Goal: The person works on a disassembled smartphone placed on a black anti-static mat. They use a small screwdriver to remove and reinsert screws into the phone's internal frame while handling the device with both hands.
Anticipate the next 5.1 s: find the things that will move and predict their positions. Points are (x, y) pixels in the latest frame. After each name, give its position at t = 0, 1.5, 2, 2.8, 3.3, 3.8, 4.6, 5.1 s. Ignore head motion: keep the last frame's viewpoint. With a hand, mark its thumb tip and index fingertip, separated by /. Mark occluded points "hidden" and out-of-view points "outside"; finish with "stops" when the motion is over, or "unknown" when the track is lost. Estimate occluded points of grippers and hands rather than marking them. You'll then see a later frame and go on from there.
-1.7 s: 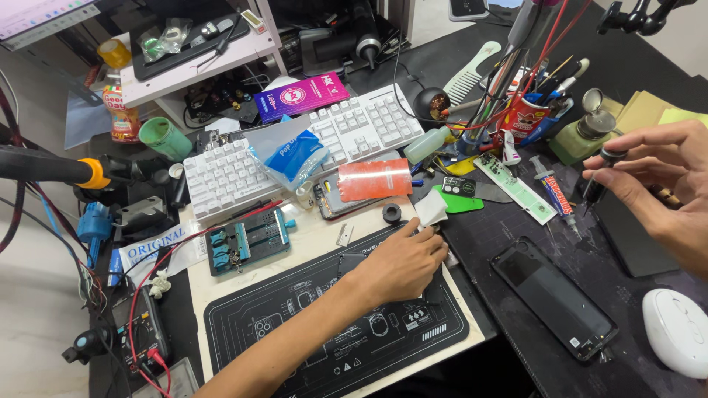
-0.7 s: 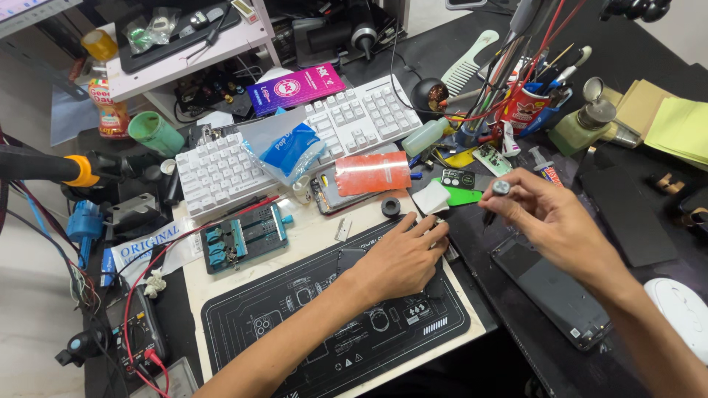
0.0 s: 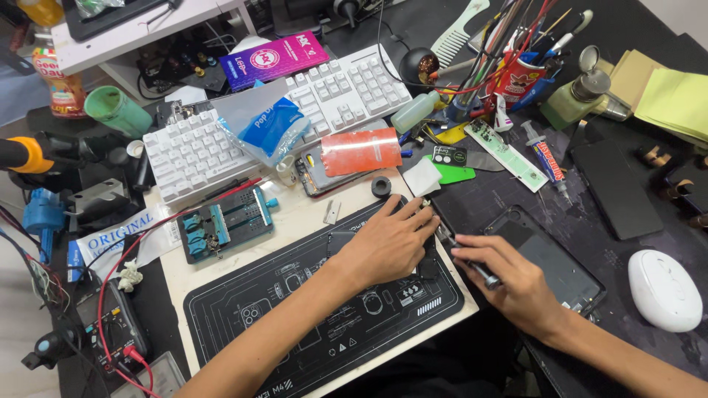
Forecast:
small black precision screwdriver: (470, 260) (455, 264) (481, 235) (447, 209) (434, 233) (427, 241) stops
left hand: (420, 250)/(432, 217) (413, 228)/(438, 208) (396, 220)/(404, 205) (376, 241)/(372, 225) (409, 286)/(401, 235) (421, 257)/(422, 236) stops
right hand: (463, 268)/(457, 248) (461, 278)/(454, 253) (465, 239)/(464, 215) (441, 225)/(467, 188) (432, 250)/(450, 220) (420, 256)/(440, 231) (427, 250)/(436, 237) (429, 252)/(438, 238)

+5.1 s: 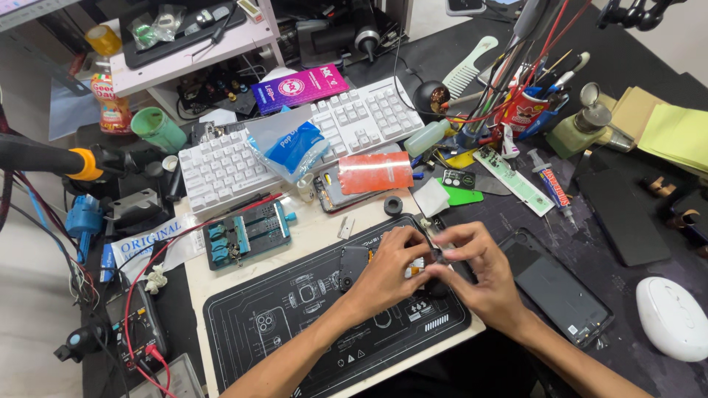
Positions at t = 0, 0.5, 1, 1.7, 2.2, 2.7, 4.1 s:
small black precision screwdriver: (438, 255) (436, 249) (433, 244) (422, 249) (424, 244) (428, 242) (430, 241)
left hand: (437, 275)/(430, 255) (440, 302)/(435, 249) (438, 299)/(429, 245) (437, 286)/(424, 240) (427, 267)/(420, 248) stops
right hand: (439, 269)/(449, 257) (440, 267)/(451, 253) (436, 253)/(448, 240) (432, 246)/(429, 241) (438, 245)/(435, 232) stops

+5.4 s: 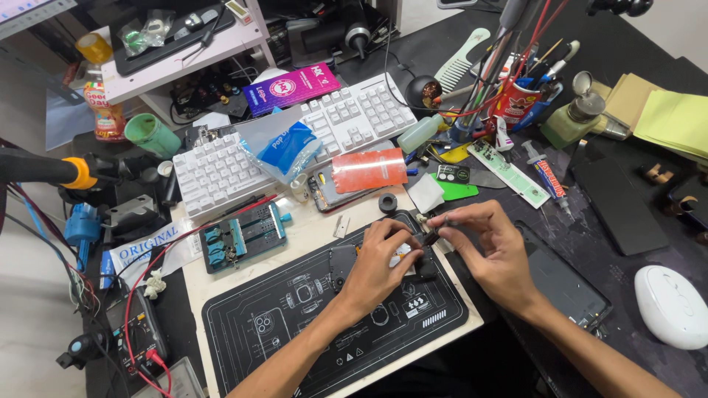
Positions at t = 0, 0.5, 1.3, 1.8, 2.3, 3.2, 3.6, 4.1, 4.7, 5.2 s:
small black precision screwdriver: (431, 234) (441, 231) (474, 211) (590, 195) (616, 190) (593, 198) (600, 196) (617, 189) (596, 265) (501, 284)
black phone back cover: (554, 277) (554, 277) (554, 277) (554, 277) (563, 284) (551, 256) (540, 241) (537, 247) (490, 190) (472, 188)
left hand: (421, 256)/(416, 247) (404, 244)/(413, 240) (423, 254)/(416, 249) (493, 255)/(490, 242) (574, 297)/(576, 277) (532, 282)/(545, 244) (519, 258)/(529, 238) (509, 268)/(527, 259) (452, 210)/(473, 203) (435, 210)/(458, 199)
right hand: (447, 234)/(452, 217) (450, 229)/(457, 216) (482, 210)/(492, 190) (583, 188)/(586, 160) (609, 192)/(614, 158) (590, 198)/(595, 165) (593, 194)/(603, 163) (609, 179)/(622, 150) (601, 281)/(584, 245) (506, 295)/(512, 239)

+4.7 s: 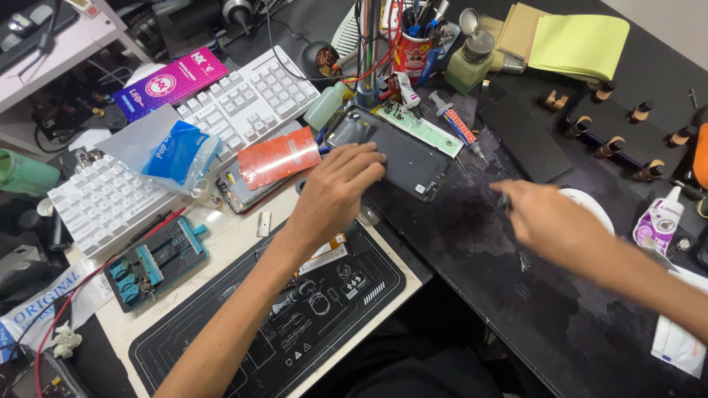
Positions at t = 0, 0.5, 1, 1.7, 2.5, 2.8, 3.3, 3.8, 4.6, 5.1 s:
small black precision screwdriver: (504, 203) (427, 242) (406, 250) (400, 251) (462, 254) (467, 190) (353, 167) (327, 193) (318, 211) (330, 201)
black phone back cover: (389, 154) (371, 155) (364, 158) (372, 167) (426, 204) (434, 205) (429, 200) stops
left hand: (359, 182)/(376, 171) (341, 186)/(360, 171) (337, 187)/(353, 173) (347, 194)/(362, 178) (402, 228)/(426, 214) (414, 231)/(434, 216) (317, 210)/(303, 212) (301, 205)/(295, 197) (331, 227)/(343, 216) (342, 230)/(331, 200)
right hand: (510, 217)/(493, 186) (434, 251)/(428, 196) (412, 259)/(400, 206) (407, 258)/(392, 219) (445, 260)/(448, 256) (461, 211)/(447, 197) (348, 189)/(354, 141) (332, 210)/(334, 178) (328, 209)/(322, 201) (336, 204)/(337, 191)

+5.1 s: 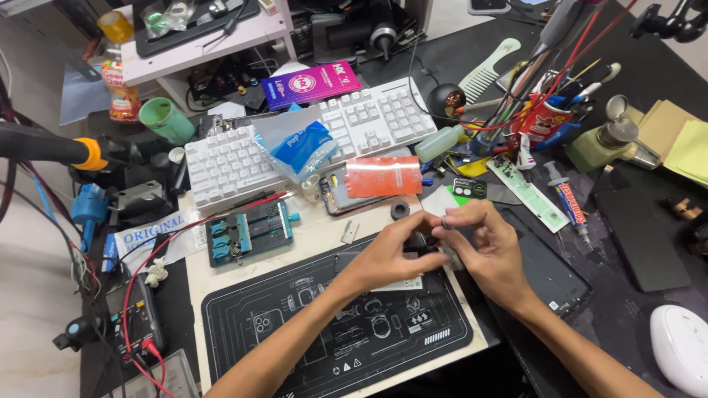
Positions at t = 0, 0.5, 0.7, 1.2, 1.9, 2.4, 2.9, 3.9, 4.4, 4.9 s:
small black precision screwdriver: (439, 230) (432, 226) (424, 228) (429, 230) (430, 230) (432, 230) (440, 225) outside outside outside
black phone back cover: (535, 265) (535, 265) (535, 265) (535, 265) (535, 265) (535, 265) (535, 265) (549, 260) (550, 262) (552, 265)
left hand: (440, 261)/(436, 229) (434, 251)/(436, 213) (436, 257)/(428, 219) (405, 250)/(413, 218) (405, 248)/(421, 232) (416, 252)/(416, 237) (424, 253)/(414, 247) (570, 277)/(569, 262) (549, 292)/(589, 277) (572, 303)/(597, 268)
right hand: (443, 235)/(451, 224) (439, 231)/(441, 220) (432, 233)/(439, 222) (436, 232)/(442, 217) (430, 242)/(441, 224) (439, 234)/(441, 214) (447, 225)/(455, 207) outside outside outside

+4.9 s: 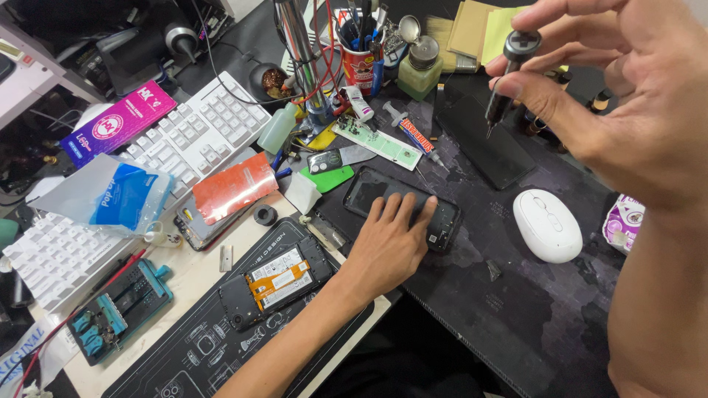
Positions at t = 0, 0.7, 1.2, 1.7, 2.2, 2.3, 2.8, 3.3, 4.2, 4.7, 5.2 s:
small black precision screwdriver: (508, 77) (461, 110) (290, 242) (199, 300) (195, 306) (198, 299) (183, 311) (181, 313) (193, 310) (188, 311) (181, 314)
disassembled smartphone with exposed battery: (274, 282) (274, 282) (274, 282) (274, 282) (254, 288) (252, 284) (243, 286) (236, 291) (220, 307) stops
black phone back cover: (403, 209) (392, 211) (389, 211) stops
left hand: (424, 238)/(429, 198) (422, 249)/(416, 204) (205, 274)/(203, 271) (161, 301)/(170, 305) (204, 324)/(211, 296) (207, 326)/(216, 294) (217, 319)/(202, 301) (220, 332)/(206, 295) (190, 328)/(176, 295) (192, 312)/(187, 301) (184, 311)/(192, 290)
right hand: (516, 80)/(543, 37) (464, 105)/(491, 43) (298, 238)/(303, 212) (214, 303)/(203, 288) (199, 320)/(198, 300) (204, 311)/(200, 295) (188, 326)/(186, 308) (195, 323)/(188, 307) (200, 319)/(199, 301) (203, 316)/(189, 305) (200, 321)/(185, 309)

